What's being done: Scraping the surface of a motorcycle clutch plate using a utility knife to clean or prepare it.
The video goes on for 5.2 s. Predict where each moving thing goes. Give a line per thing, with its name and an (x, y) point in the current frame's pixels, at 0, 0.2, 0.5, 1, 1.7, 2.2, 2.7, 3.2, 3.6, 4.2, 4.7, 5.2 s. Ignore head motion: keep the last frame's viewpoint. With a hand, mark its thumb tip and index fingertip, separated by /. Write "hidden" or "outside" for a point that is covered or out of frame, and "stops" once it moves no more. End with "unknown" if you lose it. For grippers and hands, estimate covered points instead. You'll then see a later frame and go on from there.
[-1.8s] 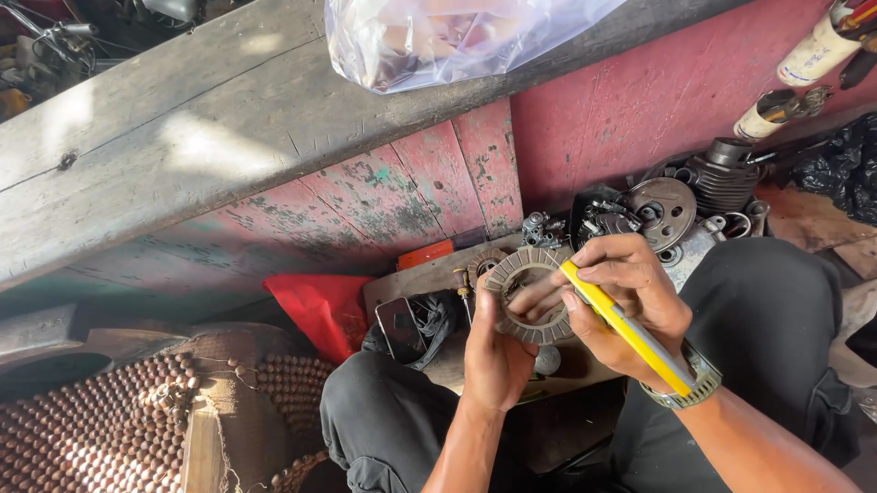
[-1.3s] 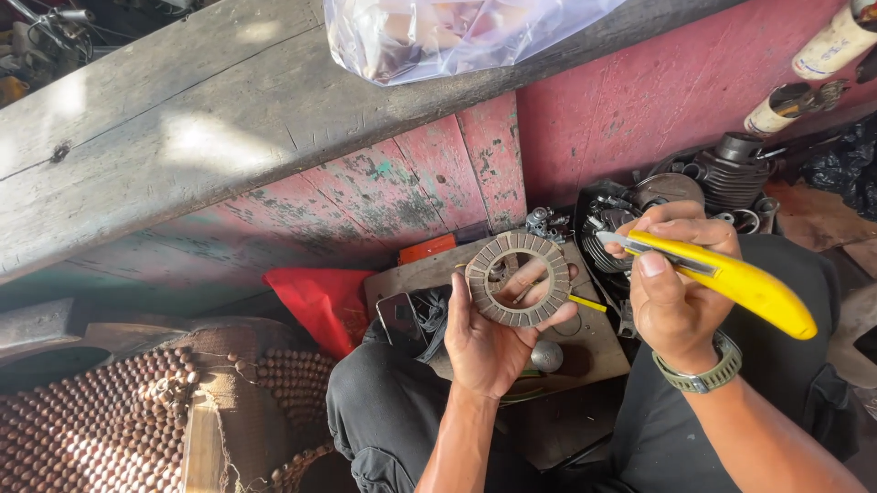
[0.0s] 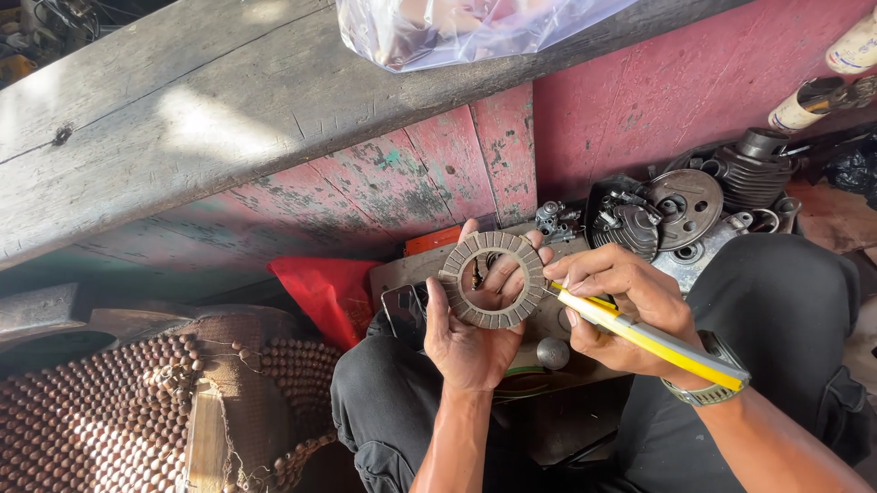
ring-shaped grooved clutch plate: (492, 279) (491, 281) (494, 279) (497, 282) (529, 288) (540, 290) (541, 290) (543, 289) (552, 296) (549, 298) stops
yellow utility knife: (647, 337) (648, 339) (646, 339) (650, 341) (639, 345) (610, 347) (608, 349) (608, 346) (622, 346) (612, 341) stops
left hand: (430, 280)/(473, 222) (429, 282)/(473, 225) (431, 279)/(478, 223) (434, 286)/(477, 232) (460, 283)/(520, 225) (479, 284)/(538, 234) (475, 276)/(550, 243) (482, 272)/(555, 245) (508, 280)/(565, 245) (504, 279)/(556, 241) stops
right hand: (564, 304)/(575, 294) (563, 300)/(575, 297) (562, 303)/(579, 297) (564, 306)/(568, 301) (550, 309)/(570, 294) (533, 299)/(543, 292) (536, 302)/(543, 292) (535, 298)/(542, 289) (552, 296)/(566, 292) (544, 297)/(560, 288) stops

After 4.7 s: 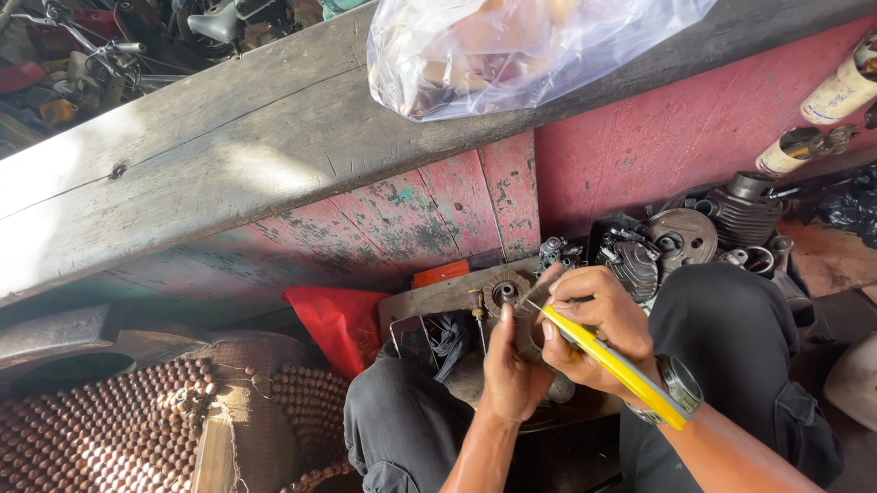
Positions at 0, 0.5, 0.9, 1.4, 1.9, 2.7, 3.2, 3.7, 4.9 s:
ring-shaped grooved clutch plate: (551, 320) (550, 319) (553, 323) (550, 321) (552, 323) (548, 320) (527, 320) (521, 300) (538, 310)
yellow utility knife: (611, 363) (614, 361) (617, 366) (612, 363) (616, 366) (625, 365) (657, 354) (629, 354) (631, 324)
left hand: (508, 305)/(559, 270) (507, 305)/(557, 267) (513, 308)/(563, 271) (509, 309)/(561, 272) (508, 309)/(560, 272) (506, 307)/(557, 267) (469, 300)/(523, 255) (495, 292)/(498, 284) (514, 319)/(529, 320)
right hand: (547, 324)/(561, 318) (549, 322)/(560, 316) (552, 326)/(563, 320) (549, 324)/(560, 314) (551, 326)/(564, 319) (555, 326)/(569, 320) (593, 324)/(614, 303) (557, 329)/(555, 309) (576, 288)/(577, 258)

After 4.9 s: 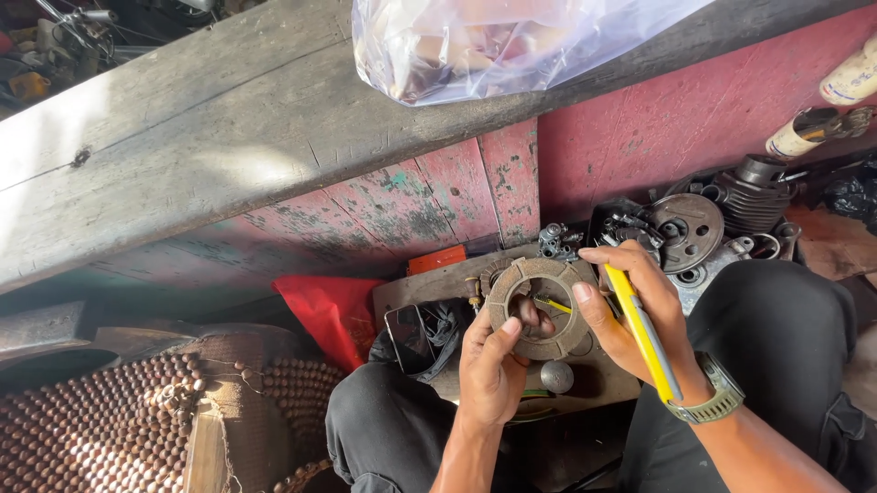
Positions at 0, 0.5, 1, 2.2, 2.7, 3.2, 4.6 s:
ring-shaped grooved clutch plate: (541, 310) (537, 320) (533, 329) (536, 325) (527, 326) (545, 331) (544, 337)
yellow utility knife: (640, 326) (618, 336) (628, 371) (624, 357) (637, 363) (641, 352) (610, 383)
left hand: (516, 320)/(531, 320) (501, 322)/(556, 295) (468, 303)/(537, 265) (476, 298)/(543, 266) (461, 300)/(538, 263) (485, 298)/(561, 272) (491, 303)/(553, 271)
right hand: (582, 287)/(584, 255) (559, 301)/(572, 261) (582, 322)/(574, 284) (567, 318)/(589, 298) (577, 327)/(582, 311) (583, 317)/(587, 301) (552, 336)/(552, 331)

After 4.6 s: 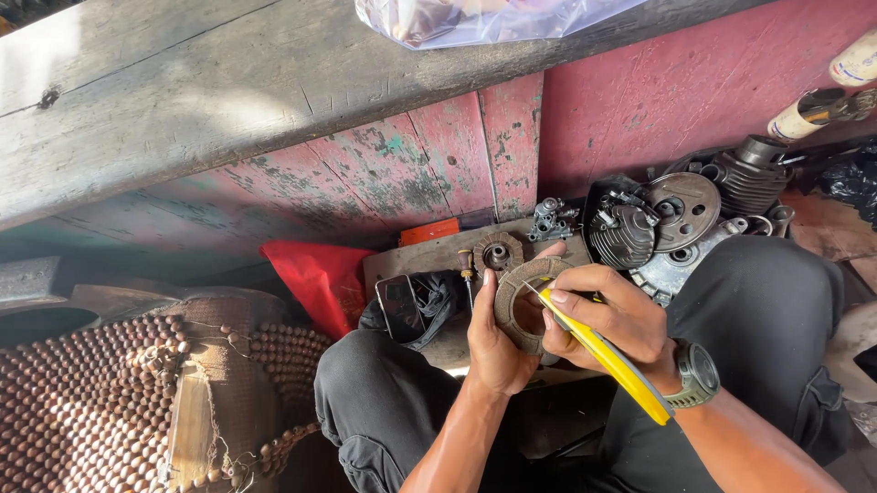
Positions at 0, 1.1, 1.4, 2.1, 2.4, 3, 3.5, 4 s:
yellow utility knife: (603, 351) (595, 355) (585, 359) stops
left hand: (486, 271)/(549, 240) (489, 264)/(560, 258) (496, 269)/(558, 265) (498, 270)/(554, 265) (500, 267)/(555, 263) (498, 282)/(557, 264) (498, 257)/(555, 267) (501, 252)/(556, 264)

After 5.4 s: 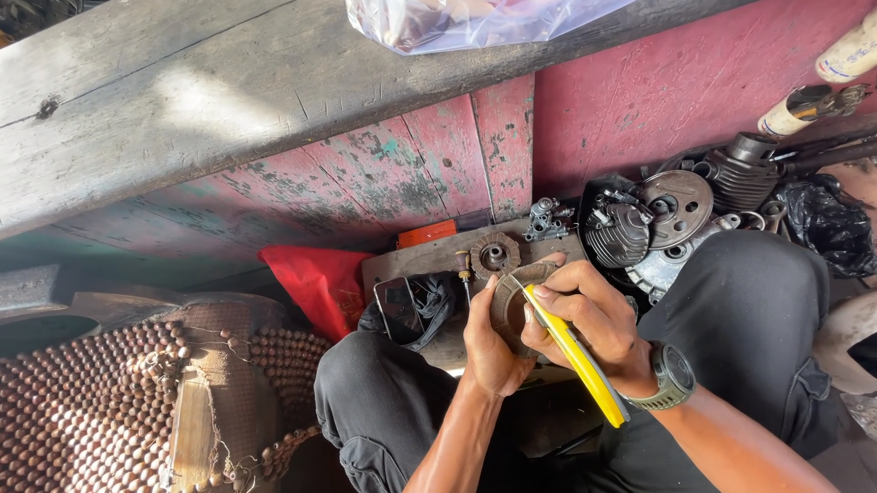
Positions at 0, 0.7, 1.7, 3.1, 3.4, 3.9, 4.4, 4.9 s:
yellow utility knife: (573, 351) (576, 352) (585, 363) (583, 365) stops
right hand: (533, 297)/(536, 298) (530, 299)/(535, 299) (535, 310)/(538, 312) (534, 307)/(542, 312) (535, 313)/(545, 320) (539, 310)/(542, 322) (534, 315)/(539, 318) (533, 314)/(536, 316)

